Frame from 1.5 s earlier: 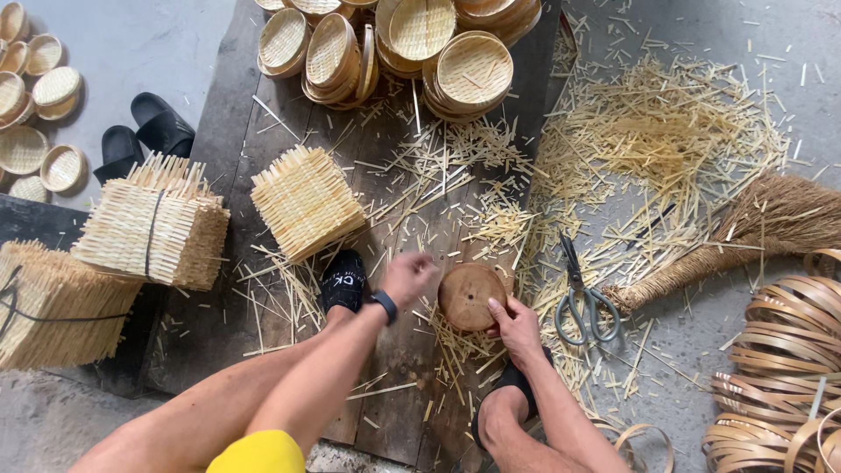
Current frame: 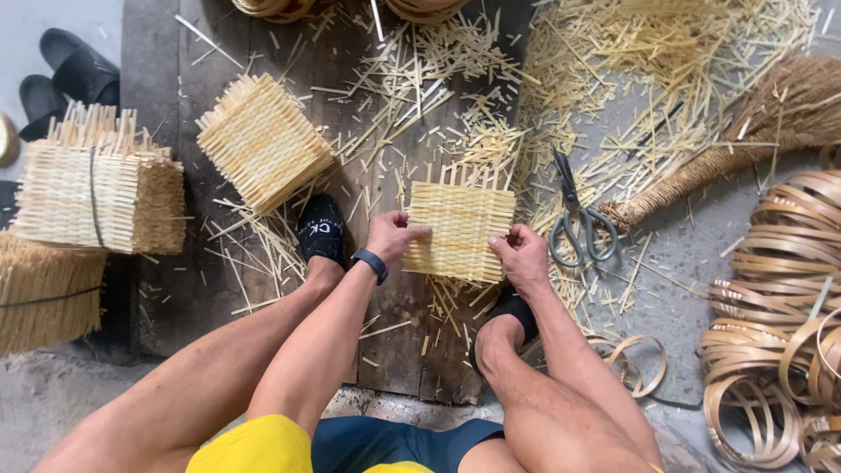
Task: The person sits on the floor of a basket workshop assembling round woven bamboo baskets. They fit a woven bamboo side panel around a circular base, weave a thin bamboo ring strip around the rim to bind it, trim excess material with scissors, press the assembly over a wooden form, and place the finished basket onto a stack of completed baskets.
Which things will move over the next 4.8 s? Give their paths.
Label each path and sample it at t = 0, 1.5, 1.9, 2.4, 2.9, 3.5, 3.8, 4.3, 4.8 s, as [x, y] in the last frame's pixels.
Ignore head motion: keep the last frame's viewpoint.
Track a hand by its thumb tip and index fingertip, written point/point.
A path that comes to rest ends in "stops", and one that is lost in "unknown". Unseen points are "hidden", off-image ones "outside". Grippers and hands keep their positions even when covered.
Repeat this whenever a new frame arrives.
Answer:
thin bamboo rim ring: hidden hidden hidden [651, 217] [534, 248] [497, 299] [487, 300] [480, 227] [466, 243]
small bunch of bamboo rings: [628, 364] [620, 379] [657, 245] stops
left hand: [430, 225]/[420, 219] [354, 214]/[333, 198] [359, 216]/[342, 200] [418, 200]/[415, 181] [484, 199]/[509, 216] [459, 178]/[476, 251] [461, 177]/[460, 247] [428, 169]/[457, 187] [444, 180]/[427, 199]
right hand: [492, 238]/[496, 236] [574, 350]/[576, 352] [620, 274]/[630, 268] [681, 266]/[656, 265] [554, 288]/[526, 274] [490, 262]/[475, 249] [475, 255]/[475, 247] [532, 189]/[506, 191] [510, 194]/[511, 230]

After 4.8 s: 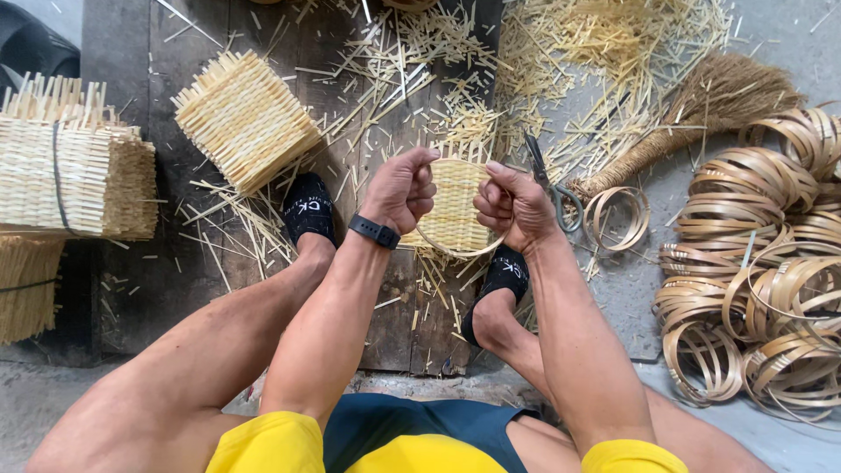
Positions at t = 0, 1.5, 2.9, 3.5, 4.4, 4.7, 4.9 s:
woven bamboo panel: [453, 205] [453, 205] [457, 201] [450, 209] [437, 172] [454, 173] [449, 172]
thin bamboo rim ring: [459, 208] [444, 207] [450, 207] [448, 209] [434, 196] [445, 196] [443, 195]
large metal scissors: [548, 188] [548, 188] [548, 188] [548, 188] [537, 202] [519, 225] [497, 217]
left hand: [436, 149]/[421, 167] [411, 197]/[405, 191] [458, 163]/[454, 164] [462, 178]/[458, 167] [452, 218]/[441, 186] [453, 224]/[461, 194] [456, 221]/[446, 177]
right hand: [498, 160]/[500, 193] [477, 201]/[479, 193] [444, 234]/[441, 252] [486, 177]/[495, 186] [531, 225]/[544, 217] [516, 234]/[537, 227] [500, 230]/[527, 216]

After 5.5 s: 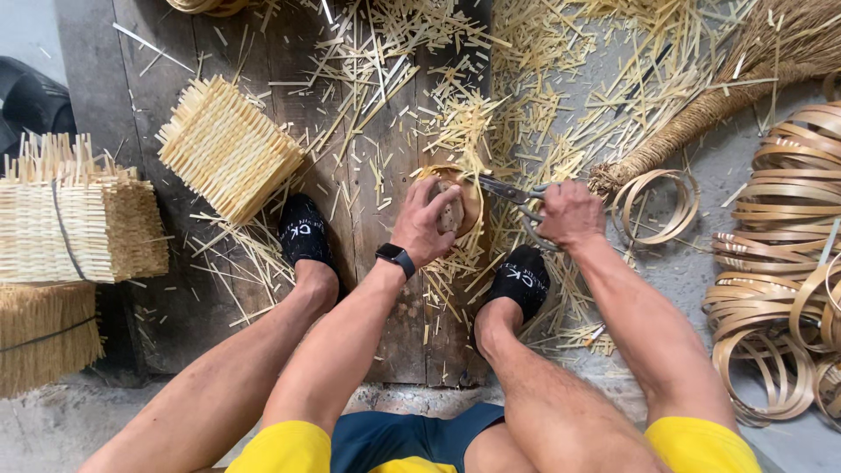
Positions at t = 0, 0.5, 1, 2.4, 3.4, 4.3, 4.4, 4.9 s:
round wooden form with handle: [448, 205] [444, 204] [449, 206] [449, 205] [453, 212] [449, 215] [450, 214] [457, 228]
thin bamboo rim ring: [447, 202] [442, 203] [446, 204] [447, 204] [450, 209] [446, 213] [449, 212] [456, 224]
large metal scissors: [523, 200] [519, 193] [518, 198] [519, 197] [518, 193] [532, 190] [549, 176] [562, 173]
left hand: [450, 233]/[457, 189] [445, 227]/[444, 181] [435, 225]/[456, 187] [455, 230]/[449, 179] [458, 243]/[470, 214] [442, 245]/[467, 221] [444, 243]/[467, 212] [447, 195]/[441, 183]
right hand: [544, 204]/[555, 198] [541, 201]/[558, 205] [536, 210]/[554, 203] [532, 213]/[555, 199] [528, 215]/[557, 197] [555, 205]/[568, 208] [557, 200]/[580, 196] [484, 211]/[489, 202]

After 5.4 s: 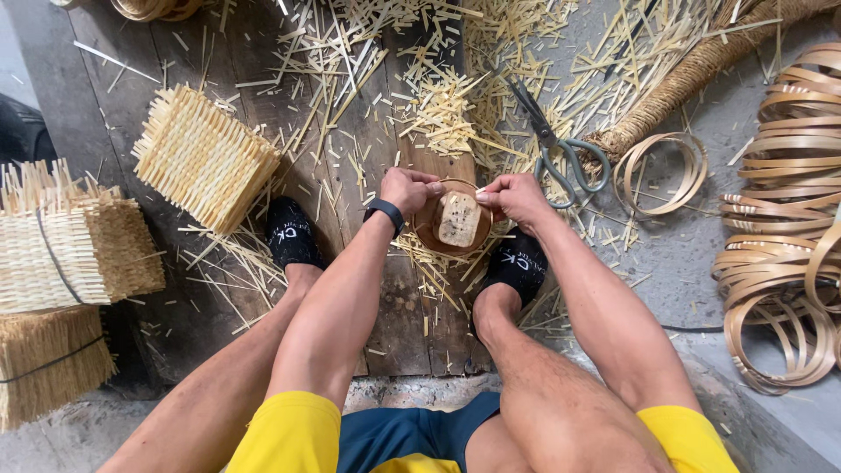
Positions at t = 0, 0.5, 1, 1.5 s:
round wooden form with handle: [455, 218] [452, 204] [474, 212] [474, 214]
woven bamboo panel: hidden hidden [462, 203] [435, 205]
thin bamboo rim ring: [453, 217] [452, 204] [462, 203] [435, 205]
left hand: [439, 185]/[434, 181] [430, 223]/[435, 222] [446, 221]/[440, 204] [407, 165]/[414, 173]
right hand: [476, 193]/[478, 194] [479, 211]/[484, 219] [471, 223]/[479, 218] [478, 227]/[475, 220]

